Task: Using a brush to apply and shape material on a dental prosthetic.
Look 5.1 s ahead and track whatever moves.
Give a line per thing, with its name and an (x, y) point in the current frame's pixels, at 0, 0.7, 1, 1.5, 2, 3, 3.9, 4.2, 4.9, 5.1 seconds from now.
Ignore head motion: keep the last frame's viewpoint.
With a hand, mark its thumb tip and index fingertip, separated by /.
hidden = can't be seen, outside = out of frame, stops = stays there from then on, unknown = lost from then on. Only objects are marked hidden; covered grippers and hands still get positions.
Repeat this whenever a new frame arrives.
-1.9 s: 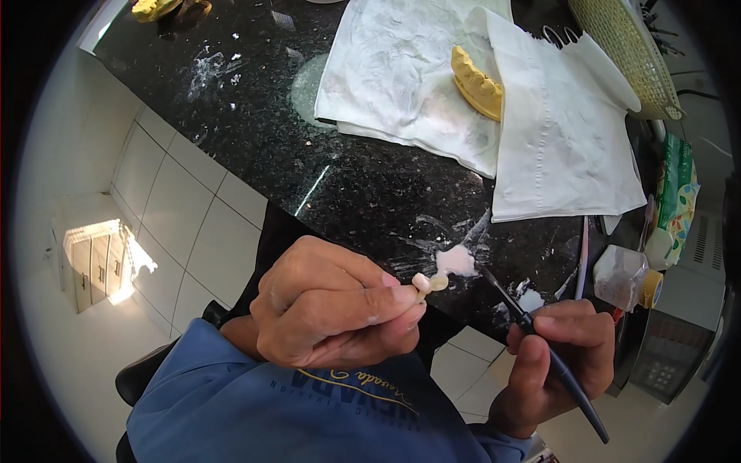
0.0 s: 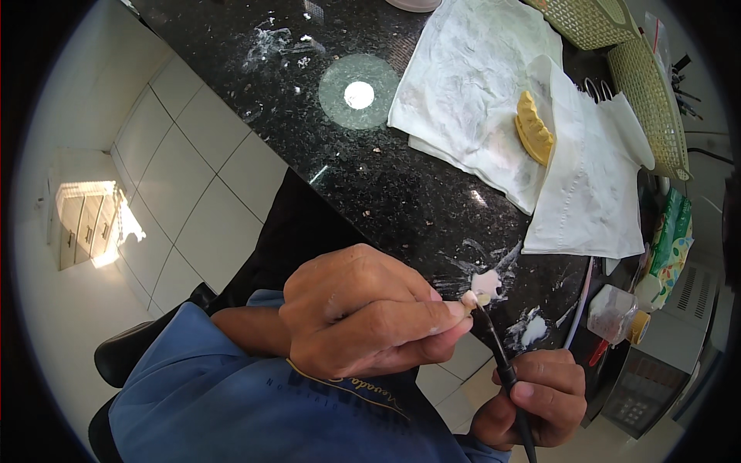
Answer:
small dental prosthetic: hidden (472, 300) (472, 300) (471, 301) (475, 299) (486, 297) (479, 304) (440, 312) (458, 294) (458, 294)
black fine-tipped brush: (508, 377) (511, 379) (510, 380) (507, 384) (581, 278) (592, 318) (607, 315) (599, 261) (538, 380) (528, 379)
torn white paper tissue: (587, 174) (587, 174) (587, 174) (587, 174) (594, 163) (565, 190) (564, 193) (593, 164) (587, 193) (587, 193)
right hand: (487, 399)/(524, 388) (489, 401)/(526, 387) (487, 404)/(524, 390) (478, 411)/(519, 395) (561, 245)/(565, 226) (534, 314)/(533, 288) (572, 260)/(576, 248) (570, 214)/(580, 194) (492, 359)/(530, 342) (493, 355)/(524, 344)

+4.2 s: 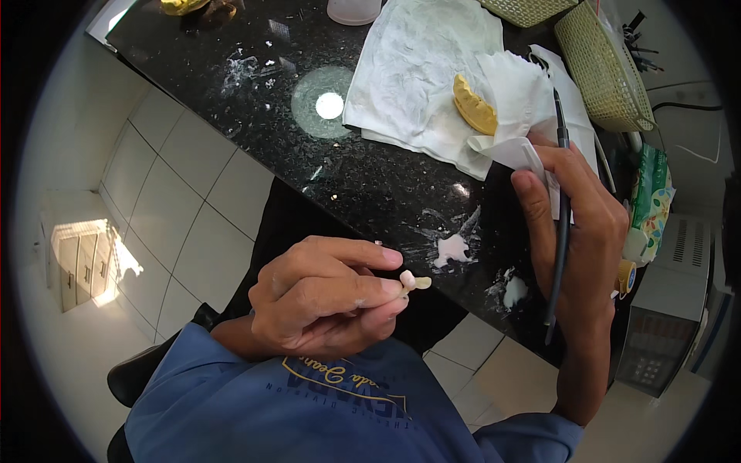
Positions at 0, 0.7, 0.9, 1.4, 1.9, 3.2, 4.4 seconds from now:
small dental prosthetic: (412, 281) (428, 264) (427, 263) (428, 264) (434, 262) stops
black fine-tipped brush: (563, 215) (524, 338) (512, 336) (517, 336) (504, 339) (487, 343) (488, 345)
torn white paper tissue: (538, 127) (533, 152) stops
left hand: (407, 291)/(387, 289) (418, 275)/(408, 268) (421, 275)/(411, 268) (421, 275)/(413, 268) (429, 276)/(418, 267) stops
right hand: (523, 176)/(533, 157) (476, 324)/(508, 302) (473, 317)/(502, 304) (477, 320)/(507, 307) (473, 367)/(511, 331) (466, 354)/(498, 340) (467, 363)/(501, 343)

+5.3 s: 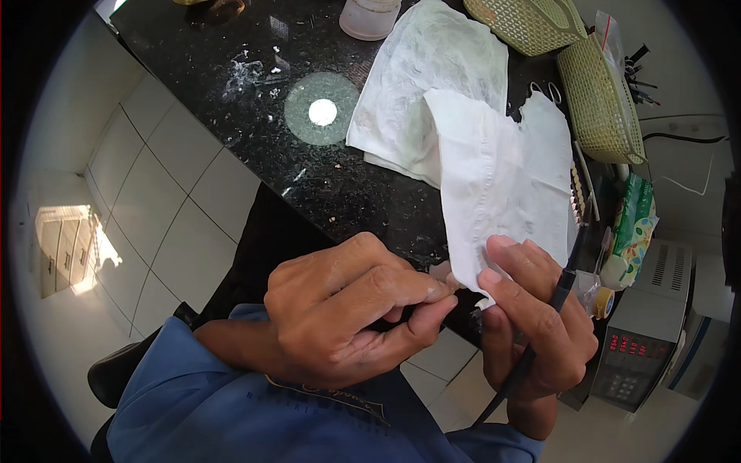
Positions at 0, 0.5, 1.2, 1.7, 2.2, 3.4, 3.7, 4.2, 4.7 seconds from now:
small dental prosthetic: (453, 284) (453, 284) (431, 286) (414, 288) (417, 285) (416, 282) (419, 283) (425, 285) (425, 286)
black fine-tipped brush: (549, 318) (547, 311) (535, 302) (544, 286) (555, 338) (500, 352) (496, 358) (477, 362) (476, 362)
torn white paper tissue: (505, 188) (500, 188) (488, 191) (508, 180) (537, 179) stops
left hand: (440, 296)/(436, 288) (440, 300)/(434, 291) (440, 302)/(432, 292) (404, 306)/(382, 287) (408, 296)/(395, 289) (411, 291)/(397, 290) (415, 293)/(401, 289) (422, 298)/(397, 298) (420, 297)/(401, 297)
right hand: (474, 302)/(485, 268) (470, 299)/(479, 267) (460, 303)/(466, 271) (503, 253)/(513, 242) (538, 341)/(558, 288) (475, 340)/(499, 328) (472, 372)/(505, 347) (456, 375)/(487, 361) (453, 376)/(485, 360)

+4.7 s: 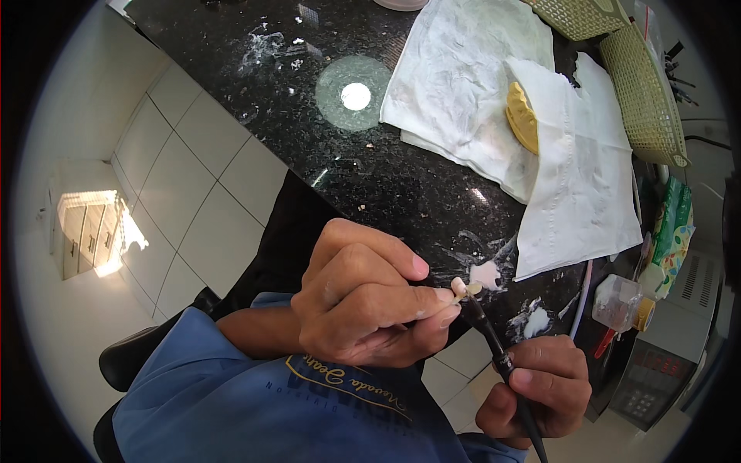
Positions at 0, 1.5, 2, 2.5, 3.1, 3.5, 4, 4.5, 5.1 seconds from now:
small dental prosthetic: (464, 288) (461, 290) (462, 290) (462, 290) (463, 290) (464, 288) (503, 291) (513, 297) (523, 304)
black fine-tipped brush: (511, 376) (509, 375) (511, 377) (510, 377) (507, 376) (617, 351) (605, 326) (589, 335) (595, 331)
torn white paper tissue: (575, 170) (575, 170) (575, 170) (575, 170) (575, 170) (575, 170) (594, 170) (575, 198) (571, 195)
left hand: (457, 300)/(437, 300) (451, 296)/(441, 295) (457, 302)/(429, 299) (453, 297)/(436, 297) (457, 302)/(428, 299) (454, 295)/(437, 293) (480, 301)/(476, 297) (501, 308)/(500, 305) (503, 305)/(497, 304)
right hand: (484, 390)/(520, 375) (480, 390)/(517, 376) (487, 391)/(525, 377) (487, 393)/(526, 380) (483, 394)/(519, 378) (564, 338)/(586, 306) (564, 285)/(577, 252) (511, 333)/(525, 297) (533, 314)/(551, 282)

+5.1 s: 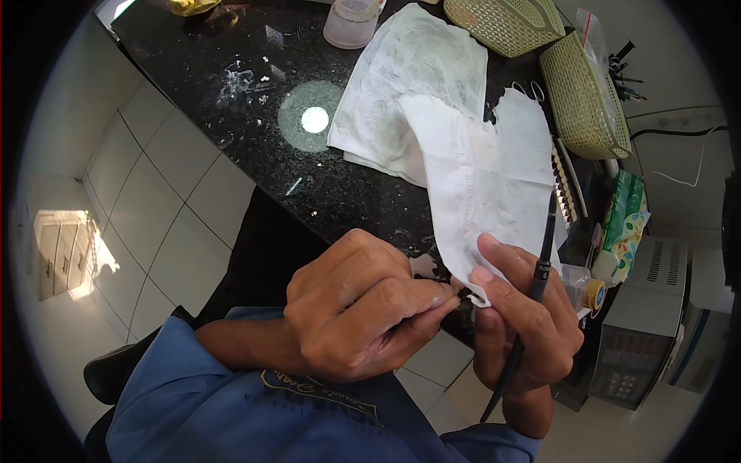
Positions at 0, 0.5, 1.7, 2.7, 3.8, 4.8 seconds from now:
small dental prosthetic: (459, 288) (299, 246) (350, 220) (346, 217) (411, 274) (404, 282)
black fine-tipped brush: (531, 307) (538, 245) hidden (548, 331) (494, 352) (489, 350)
torn white paper tissue: (489, 191) (519, 149) (513, 174) stops
left hand: (442, 292)/(433, 288) (298, 257)/(269, 252) (344, 235)/(323, 223) (336, 223)/(325, 212) (392, 269)/(395, 258) (390, 281)/(387, 261)
right hand: (472, 298)/(480, 266) (510, 214)/(519, 202) unknown

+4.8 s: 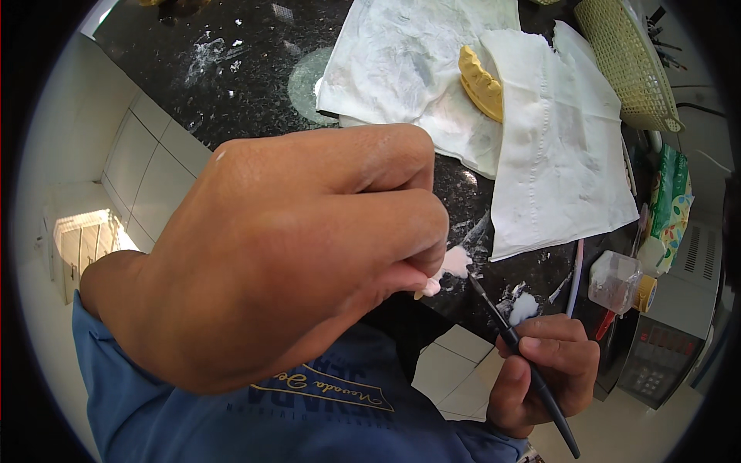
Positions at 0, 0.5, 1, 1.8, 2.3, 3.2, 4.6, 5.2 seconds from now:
small dental prosthetic: (430, 287) (425, 286) (421, 292) hidden hidden hidden (402, 198) (407, 188)
black fine-tipped brush: (528, 363) (528, 364) (544, 352) (523, 382) (525, 381) (568, 350) (672, 122) (509, 352)
left hand: (411, 283)/(406, 260) (406, 281)/(402, 260) (430, 285)/(423, 259) (415, 289)/(405, 259) (410, 291)/(400, 262) (412, 282)/(402, 261) (375, 195)/(362, 179) (355, 222)/(372, 173)
right hand: (511, 361)/(541, 346) (512, 360)/(540, 343) (535, 388)/(558, 346) (498, 404)/(536, 367) (503, 404)/(538, 367) (565, 403)/(584, 353) (670, 89)/(660, 29) (490, 405)/(537, 369)

